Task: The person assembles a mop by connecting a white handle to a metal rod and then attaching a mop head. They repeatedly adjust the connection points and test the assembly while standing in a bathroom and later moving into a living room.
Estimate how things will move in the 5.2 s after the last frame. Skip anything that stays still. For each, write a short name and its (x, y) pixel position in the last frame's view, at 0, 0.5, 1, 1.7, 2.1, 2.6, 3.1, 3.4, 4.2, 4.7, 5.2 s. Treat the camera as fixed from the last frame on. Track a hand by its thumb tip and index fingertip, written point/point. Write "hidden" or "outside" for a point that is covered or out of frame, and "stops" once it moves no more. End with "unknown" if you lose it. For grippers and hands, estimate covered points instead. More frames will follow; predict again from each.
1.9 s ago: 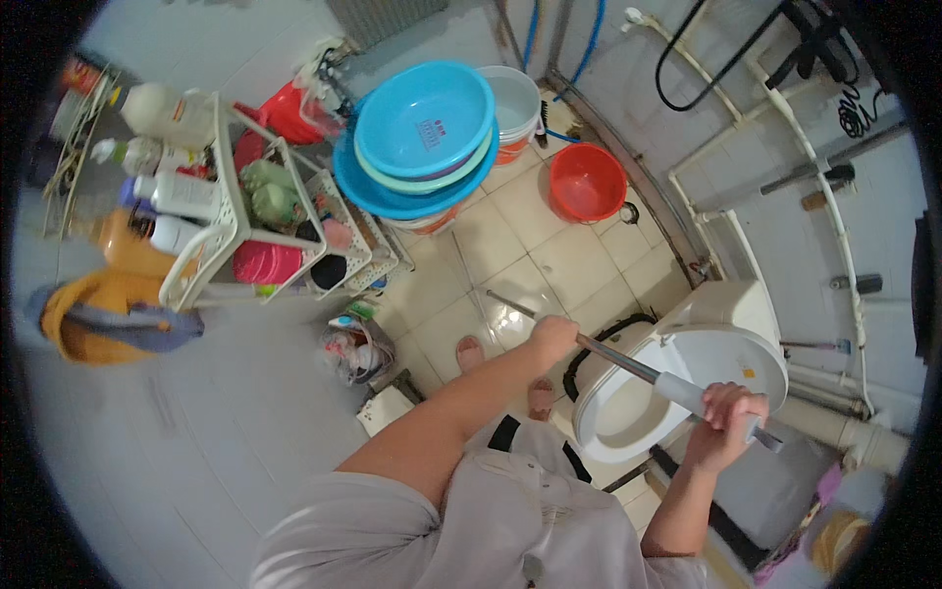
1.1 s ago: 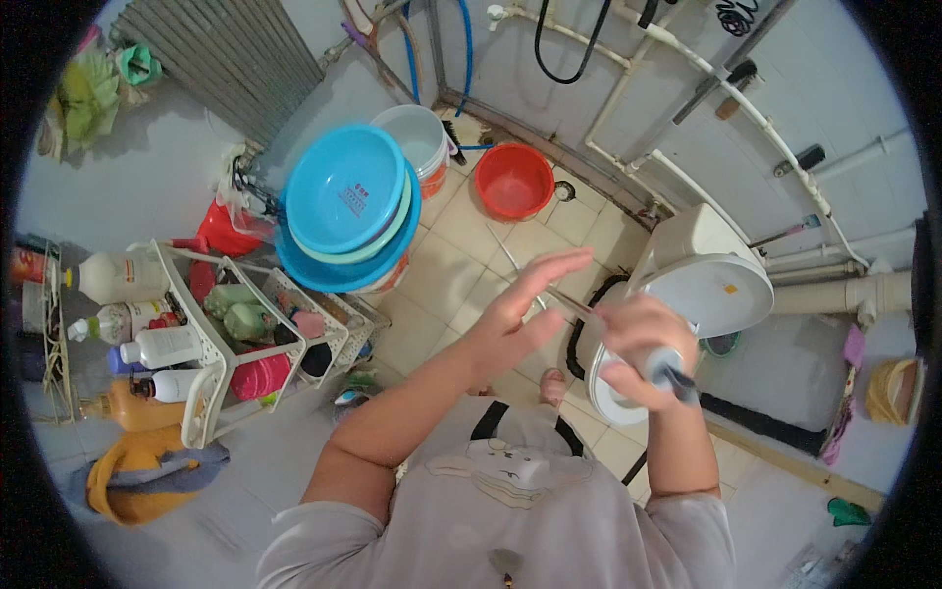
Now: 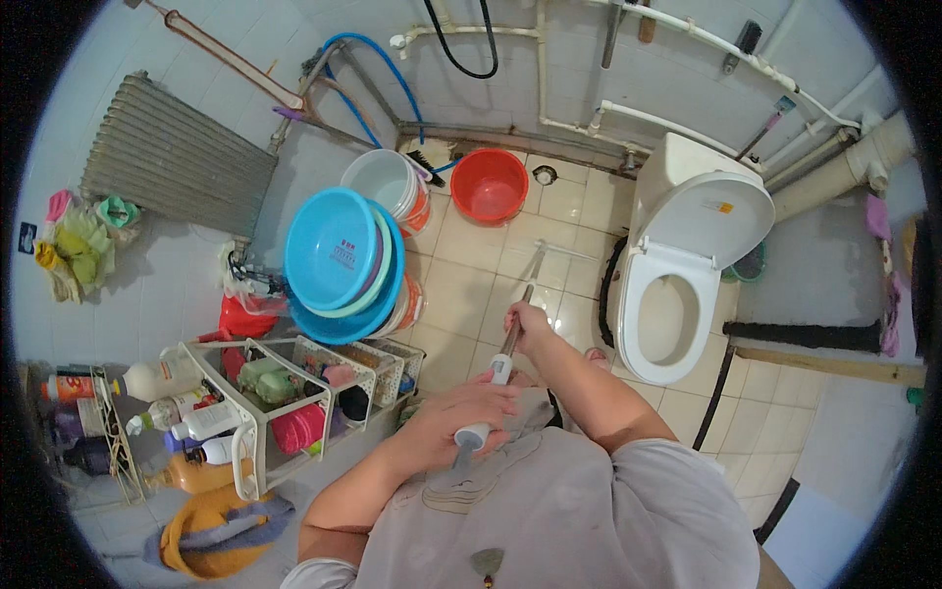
long-handled floor squeegee mop with white grip: (514, 333) (511, 312) (554, 243) (522, 162) (523, 163) (506, 160) (530, 154) (537, 164) (514, 149) (499, 139) (488, 170)
left hand: (498, 439)/(499, 426) (482, 415)/(467, 400) (520, 275)/(521, 252) (476, 150)/(478, 132) (477, 158)/(483, 140) (443, 170)/(447, 152) (489, 150)/(491, 136) (498, 152)/(500, 136) (471, 146)/(472, 132) (442, 154)/(446, 140) (437, 173)/(439, 166)
right hand: (511, 307)/(513, 311) (515, 285)/(522, 281) (562, 231)/(568, 230) (523, 180)/(526, 183) (530, 182)/(532, 183) (518, 178)/(521, 176) (539, 165)/(541, 167) (541, 184)/(540, 185) (521, 166)/(523, 167) (513, 149)/(513, 152) (497, 181)/(506, 182)

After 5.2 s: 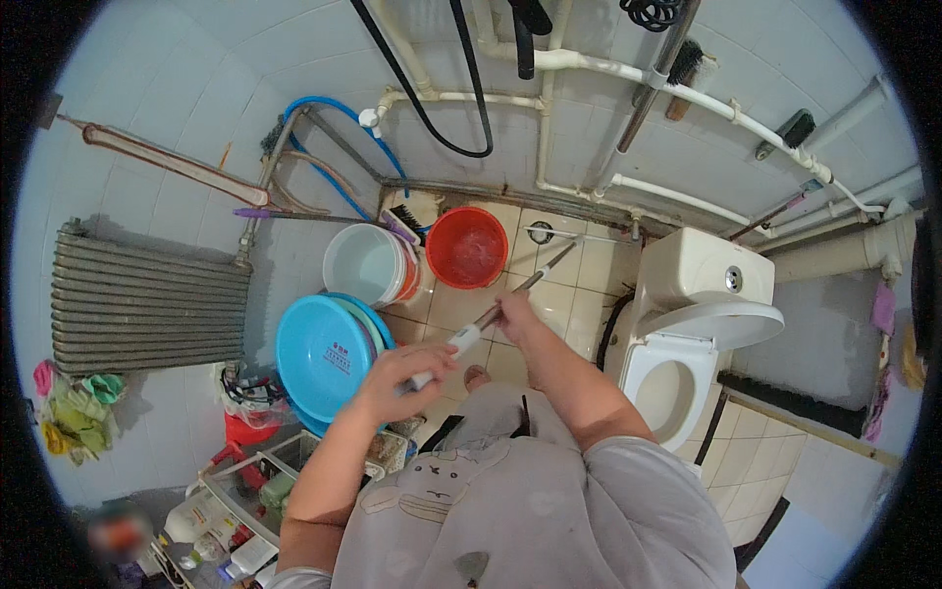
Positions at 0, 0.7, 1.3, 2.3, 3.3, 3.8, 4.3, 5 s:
long-handled floor squeegee mop with white grip: (489, 317) (540, 341) (472, 339) (492, 362) (506, 375) (507, 357) (478, 332) (468, 369)
left hand: (437, 384)/(439, 380) (498, 415)/(502, 399) (401, 367)/(401, 370) (469, 443)/(466, 433) (476, 460)/(474, 448) (459, 386)/(450, 383) (428, 371)/(419, 368) (405, 435)/(389, 432)
right hand: (496, 296)/(505, 292) (535, 319)/(535, 325) (472, 320)/(472, 322) (488, 333)/(491, 324) (501, 345)/(505, 347) (516, 332)/(514, 336) (490, 304)/(486, 309) (489, 339)/(480, 344)

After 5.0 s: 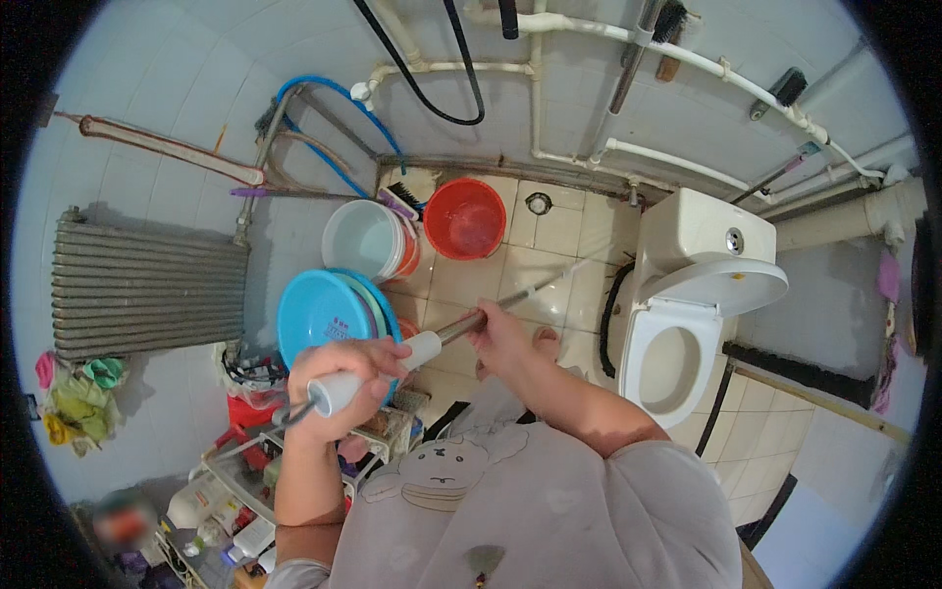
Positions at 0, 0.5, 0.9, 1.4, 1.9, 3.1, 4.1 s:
long-handled floor squeegee mop with white grip: (462, 325) (459, 296) (421, 338) (428, 345) (455, 335) (530, 461) (697, 506)
left hand: (393, 385)/(376, 381) (435, 361)/(421, 357) (345, 438)/(303, 405) (334, 401)/(326, 405) (390, 463)/(363, 438) outside (667, 575)/(685, 578)
right hand: (485, 301)/(476, 307) (461, 268)/(460, 274) (438, 307)/(433, 313) (450, 319)/(444, 324) (477, 294)/(474, 302) (513, 385)/(508, 385) (699, 458)/(698, 458)

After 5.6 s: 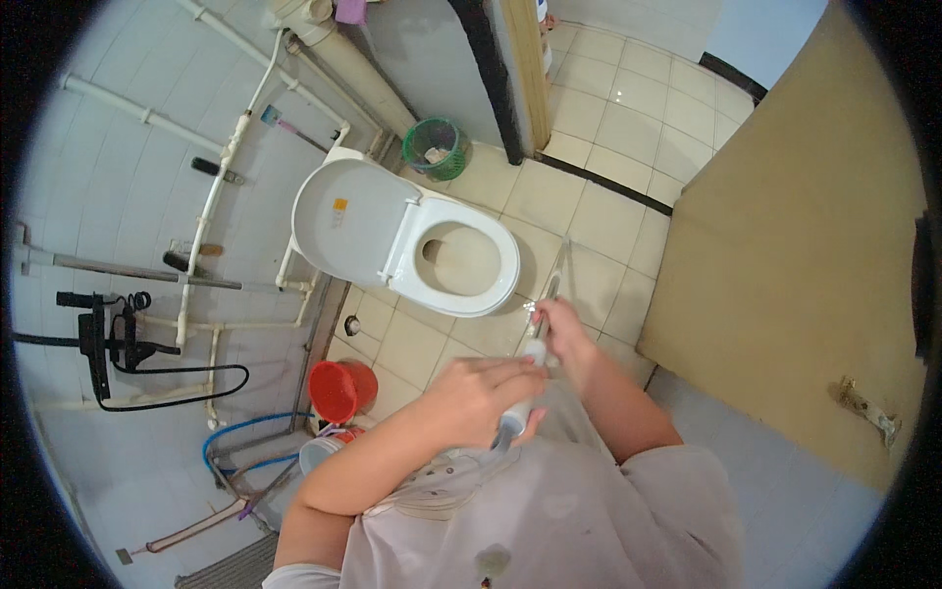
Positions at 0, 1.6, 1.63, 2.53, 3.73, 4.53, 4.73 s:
long-handled floor squeegee mop with white grip: (542, 327) (407, 434) (401, 438) (371, 445) (374, 448) (268, 421) (269, 413)
left hand: (535, 403)/(536, 387) (345, 484)/(341, 479) (339, 484)/(335, 480) (300, 487)/(301, 491) (383, 499)/(373, 502) (256, 454)/(252, 457) (244, 445)/(244, 448)
right hand: (538, 305)/(539, 305) (442, 398)/(439, 401) (436, 402)/(433, 406) (408, 432)/(411, 435) (389, 443)/(392, 445) (290, 408)/(294, 412) (291, 401)/(294, 407)

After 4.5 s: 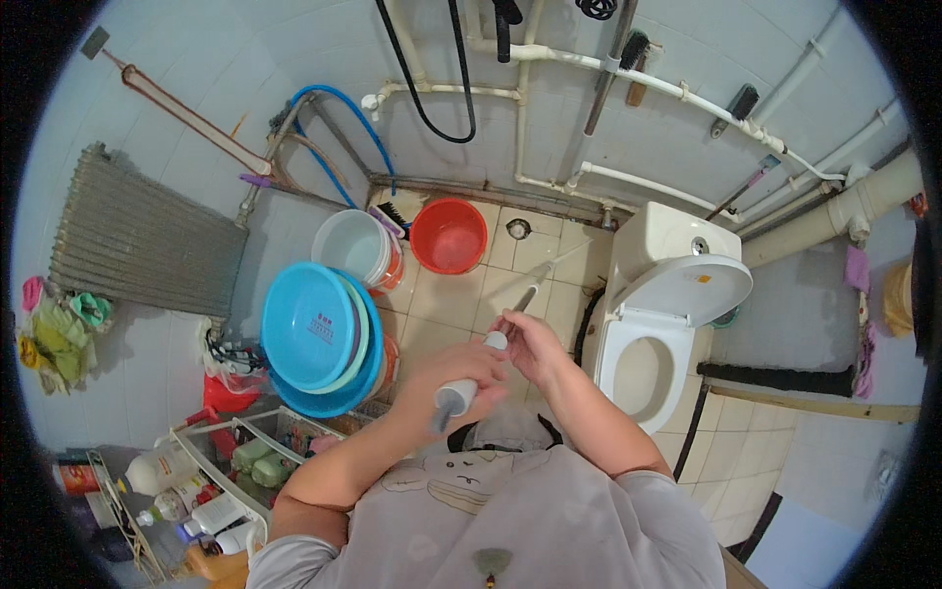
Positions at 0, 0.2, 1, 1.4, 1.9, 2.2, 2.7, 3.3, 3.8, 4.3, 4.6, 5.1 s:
long-handled floor squeegee mop with white grip: (508, 324) (504, 303) (469, 315) (476, 325) (525, 300) (526, 309) (469, 476) (436, 513) (493, 442) (559, 409) (578, 368) (572, 351)
left hand: (499, 390)/(489, 384) (467, 316)/(460, 314) (446, 344)/(437, 345) (469, 362)/(455, 359) (555, 337)/(552, 322) (550, 365)/(539, 355) (500, 564)/(475, 576) (466, 578)/(452, 588) (490, 518)/(478, 524) (574, 507)/(586, 491) (611, 444)/(621, 427) (636, 429)/(616, 425)
right hand: (506, 311)/(500, 317) (505, 295)/(497, 301) (457, 305)/(452, 314) (463, 312)/(464, 320) (503, 290)/(506, 295) (513, 301)/(512, 308) (464, 440)/(462, 447) (431, 475)/(432, 477) (491, 399)/(491, 400) (537, 375)/(542, 368) (553, 344)/(555, 343) (535, 322)/(539, 326)

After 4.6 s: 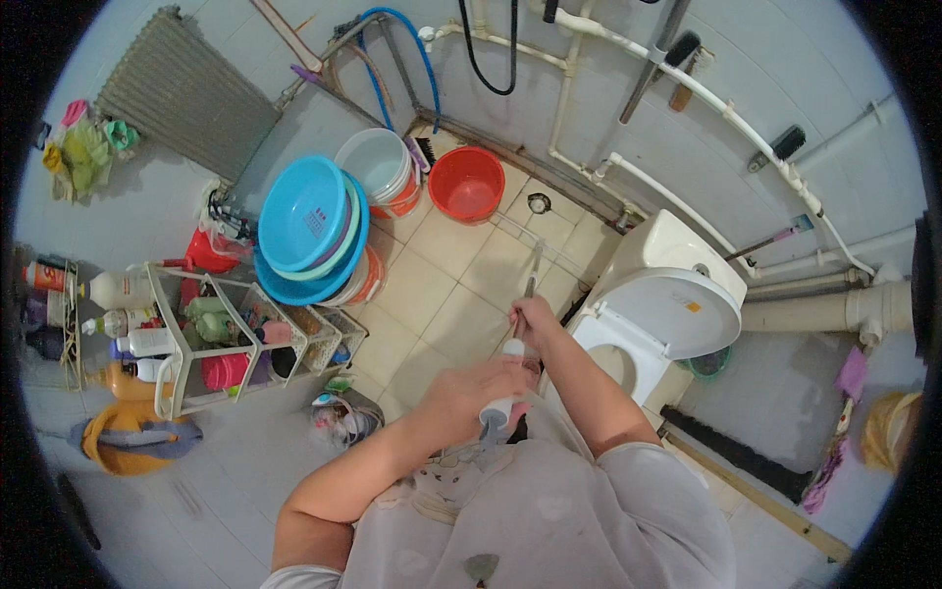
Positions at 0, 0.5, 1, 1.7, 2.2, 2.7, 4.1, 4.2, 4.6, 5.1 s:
long-handled floor squeegee mop with white grip: (520, 325) (503, 288) (512, 205) (451, 151) (434, 182) (422, 211) (534, 559) outside (508, 569) outside
left hand: (509, 405)/(523, 388) (509, 368)/(483, 346) (481, 186)/(460, 173) (410, 91)/(397, 92) (381, 140)/(370, 136) (341, 174)/(332, 168) outside outside (501, 583)/(514, 586) outside
right hand: (514, 303)/(516, 304) (495, 265)/(498, 269) (520, 213)/(519, 213) (467, 165)/(466, 165) (453, 192)/(453, 192) (455, 211)/(446, 211) (543, 536)/(546, 523) (529, 545)/(533, 532) outside outside

